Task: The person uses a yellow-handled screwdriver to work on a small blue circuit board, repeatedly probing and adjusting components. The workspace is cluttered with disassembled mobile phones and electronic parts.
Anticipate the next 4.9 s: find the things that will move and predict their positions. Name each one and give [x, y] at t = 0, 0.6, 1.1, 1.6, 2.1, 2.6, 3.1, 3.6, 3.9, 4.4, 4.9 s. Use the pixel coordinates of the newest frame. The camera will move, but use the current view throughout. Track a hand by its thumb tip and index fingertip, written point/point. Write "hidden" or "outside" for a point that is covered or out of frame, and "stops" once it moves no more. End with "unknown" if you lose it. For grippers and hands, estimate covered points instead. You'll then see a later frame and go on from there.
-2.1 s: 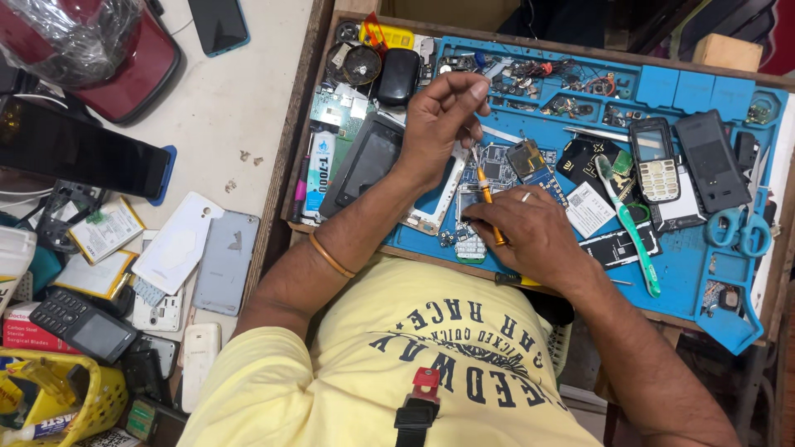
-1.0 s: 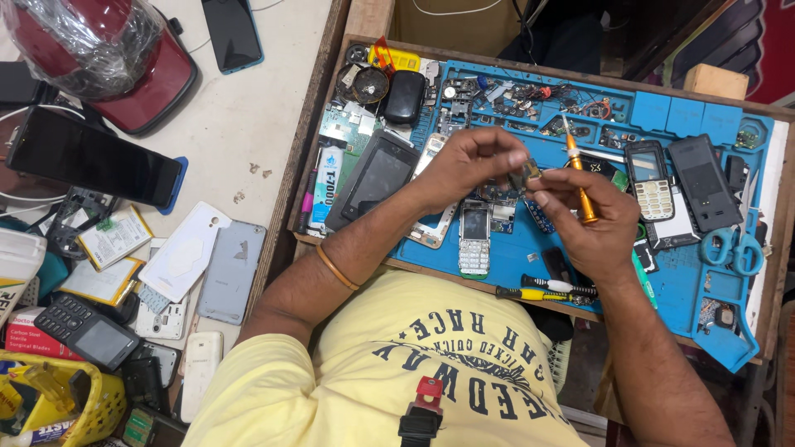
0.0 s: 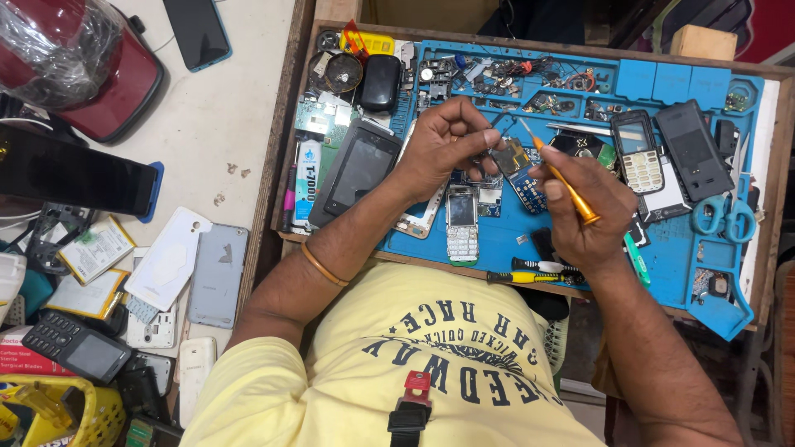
yellow-orange handled screwdriver: [558, 175] [551, 177] [553, 172] [552, 165] [552, 169] [571, 159] [568, 173] [595, 145] [565, 156] [562, 204] [579, 175]
small narrow blue circuit board: [497, 134] [505, 145] [507, 147] [503, 138] [502, 146] [503, 143] [501, 142] hidden hidden hidden [515, 167]
left hand: [491, 134]/[483, 132] [495, 142]/[488, 141] [498, 150]/[495, 145] [496, 146]/[499, 117] [493, 134]/[518, 121] [484, 154]/[513, 115] [482, 132]/[491, 132] [489, 148]/[499, 136] [485, 139]/[490, 126] [490, 148]/[493, 137] [514, 182]/[522, 158]
right hand: [548, 179]/[548, 147] [537, 180]/[535, 149] [544, 174]/[541, 147] [541, 173]/[539, 143] [539, 172]/[535, 149] [568, 159]/[557, 142] [556, 164]/[545, 162] [580, 154]/[582, 131] [544, 166]/[548, 146] [547, 227]/[553, 194] [561, 179]/[567, 174]

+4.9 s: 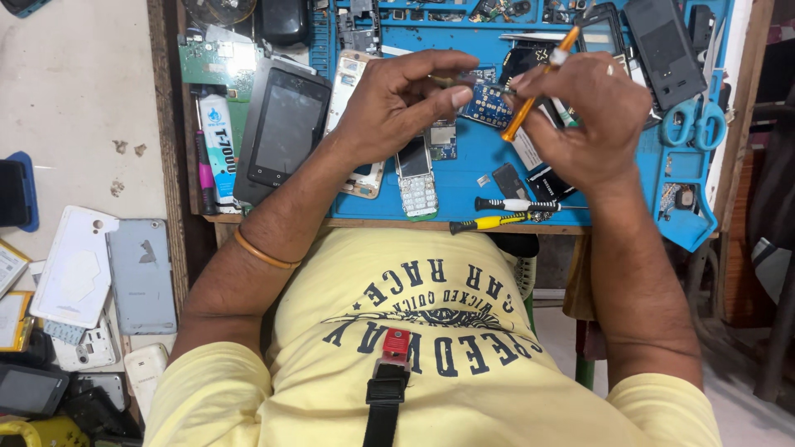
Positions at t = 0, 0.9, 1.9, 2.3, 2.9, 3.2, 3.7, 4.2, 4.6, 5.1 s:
yellow-orange handled screwdriver: [540, 83] [536, 90] [527, 114] [528, 115] [513, 117] [506, 116] [516, 110] [545, 84] [511, 107] [512, 105]
small narrow blue circuit board: [462, 79] [448, 88] [449, 84] [454, 87] [450, 85] [451, 86] [453, 88] [441, 83] [425, 86] [423, 94]
blue keypad circuit board: [486, 103] [466, 108] stops
left hand: [462, 100]/[470, 65] [449, 100]/[451, 65] [450, 97]/[448, 66] [451, 101]/[453, 71] [450, 98]/[447, 61] [452, 99]/[447, 69] [455, 109]/[453, 73] [435, 73]/[445, 48] [417, 50]/[453, 37] [424, 58]/[461, 50]
right hand: [518, 89]/[526, 84] [499, 116]/[518, 96] [512, 111]/[507, 89] [501, 107]/[509, 92] [494, 119]/[497, 101] [487, 121]/[491, 103] [496, 102]/[497, 86] [544, 85]/[525, 70] [501, 113]/[497, 83] [499, 112]/[497, 85]

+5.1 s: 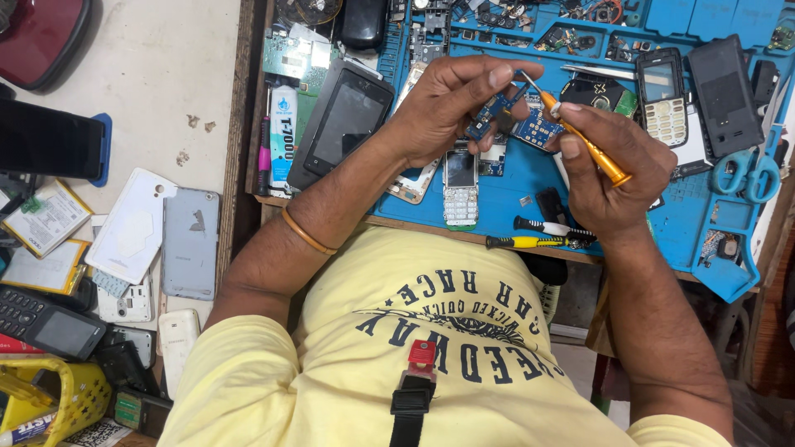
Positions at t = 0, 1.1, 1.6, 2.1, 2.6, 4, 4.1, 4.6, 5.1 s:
yellow-orange handled screwdriver: [579, 132] [609, 124] [597, 154] [596, 153] [583, 164] [565, 176] [579, 166] [571, 149] [573, 146]
small narrow blue circuit board: [492, 110] [513, 119] [497, 109] [497, 108] [498, 112] [503, 116] [499, 124] [523, 75] [516, 76]
left hand: [501, 77]/[534, 75] [501, 163]/[540, 79] [478, 154]/[523, 75] [473, 150]/[525, 68] [472, 157]/[523, 75] [469, 153]/[531, 86] [484, 162]/[528, 89] [496, 101]/[524, 49] [500, 100]/[509, 85]
right hand: [564, 137]/[567, 111] [611, 126]/[596, 106] [594, 157]/[583, 128] [592, 154]/[581, 127] [560, 153]/[563, 134] [543, 170]/[550, 145] [553, 160]/[552, 139] [546, 143]/[556, 119] [552, 142]/[555, 120]

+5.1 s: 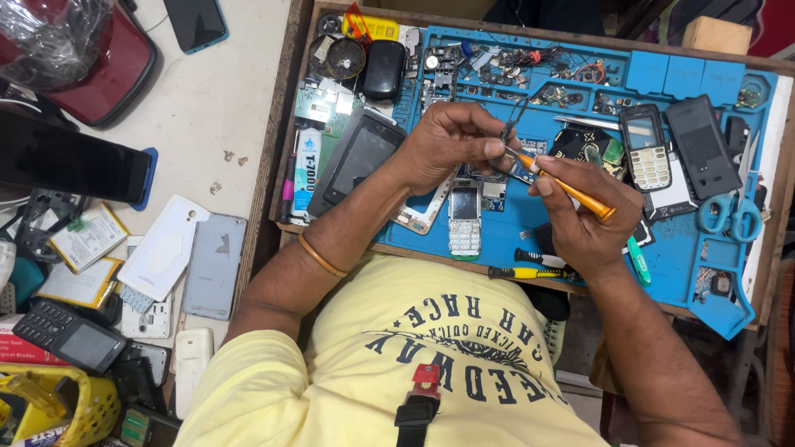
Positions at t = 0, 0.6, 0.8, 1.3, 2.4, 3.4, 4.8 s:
yellow-orange handled screwdriver: [562, 184] [597, 185] [568, 181] [558, 183] [531, 212] [563, 185] [568, 168]
small narrow blue circuit board: [511, 127] [479, 94] [486, 110] [492, 120] [503, 126] [512, 136] [514, 123]
left hand: [498, 146]/[505, 134] [470, 106]/[490, 92] [469, 111]/[488, 103] [474, 124]/[490, 115] [486, 132]/[502, 122] [500, 152]/[509, 137] [501, 129]/[520, 120]
right hand: [543, 180]/[545, 162] [589, 175]/[583, 159] [556, 179]/[555, 160] [545, 182]/[544, 163] [510, 201]/[515, 190] [542, 182]/[544, 169] [552, 165]/[559, 145]

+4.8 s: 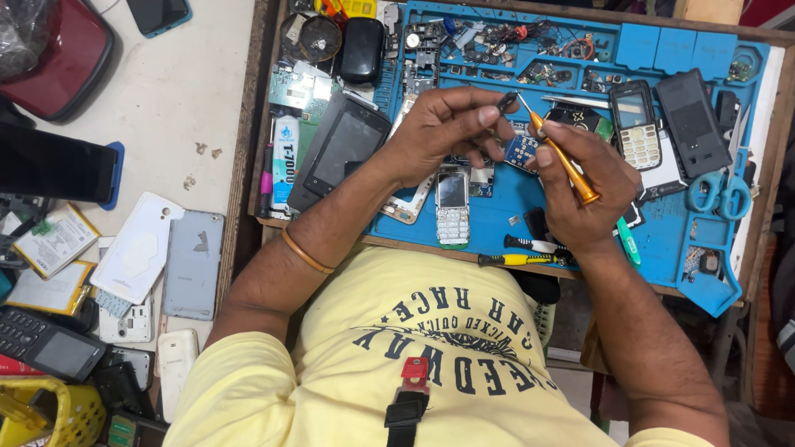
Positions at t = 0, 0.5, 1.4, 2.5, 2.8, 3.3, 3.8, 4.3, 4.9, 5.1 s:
yellow-orange handled screwdriver: [559, 153] [576, 146] [569, 131] [561, 134] [562, 133] [556, 136] [573, 131] [571, 135] [590, 128] [572, 132]
small narrow blue circuit board: [503, 106] [484, 93] [510, 126] [506, 124] [508, 130] [505, 136] [489, 144] [482, 174] [473, 182] [488, 168]
left hand: [489, 113]/[508, 102] [486, 110]/[486, 80] [506, 139]/[511, 113] [490, 116]/[488, 114] [491, 122]/[484, 121] [494, 132]/[492, 123] [491, 117]/[491, 117] [503, 151]/[501, 165] [502, 148]/[495, 155] [499, 148]/[496, 151]
right hand: [542, 150]/[550, 129] [566, 143]/[555, 126] [533, 137]/[531, 127] [514, 151]/[529, 140] [503, 156]/[524, 120] [493, 169]/[514, 141] [506, 153]/[528, 124] [510, 156]/[529, 131] [532, 143]/[551, 123] [521, 152]/[534, 129]

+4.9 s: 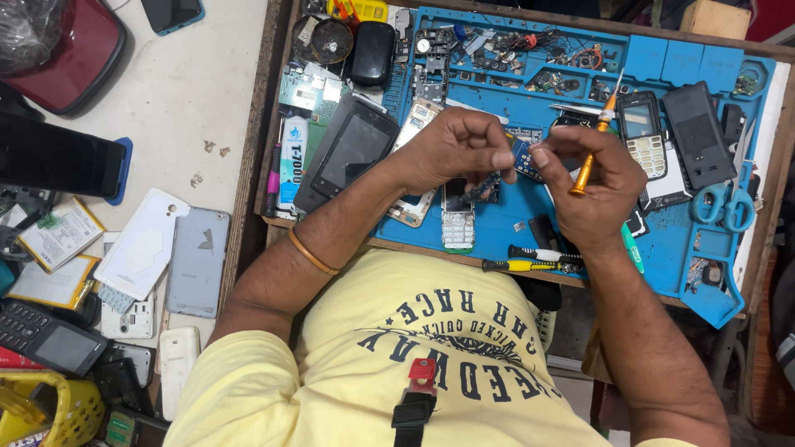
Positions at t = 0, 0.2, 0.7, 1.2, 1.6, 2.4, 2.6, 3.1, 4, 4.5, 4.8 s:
yellow-orange handled screwdriver: [596, 139] [579, 143] [579, 144] [582, 147] [598, 139] [603, 142] [587, 157] [582, 165] [570, 156] [572, 155] [563, 160]
small narrow blue circuit board: [481, 190] [495, 176] [511, 147] [516, 146] [529, 150] [511, 118] [497, 99] [500, 102] [508, 113] [512, 121] [511, 126]
left hand: [510, 157]/[503, 164] [507, 157]/[504, 160] [501, 161]/[489, 146] [498, 140]/[492, 140] [506, 149]/[500, 157] [507, 138]/[523, 83] [495, 108]/[505, 56] [510, 146]/[506, 52] [506, 160]/[516, 72] [508, 163]/[524, 86] [510, 166]/[529, 92]
right hand: [539, 153]/[558, 133] [528, 161]/[541, 139] [516, 164]/[537, 135] [520, 166]/[541, 141] [540, 159]/[561, 133] [583, 151]/[578, 116] [604, 162]/[574, 125] [602, 162]/[561, 144] [570, 159]/[558, 130] [571, 154]/[556, 130] [555, 154]/[548, 133]

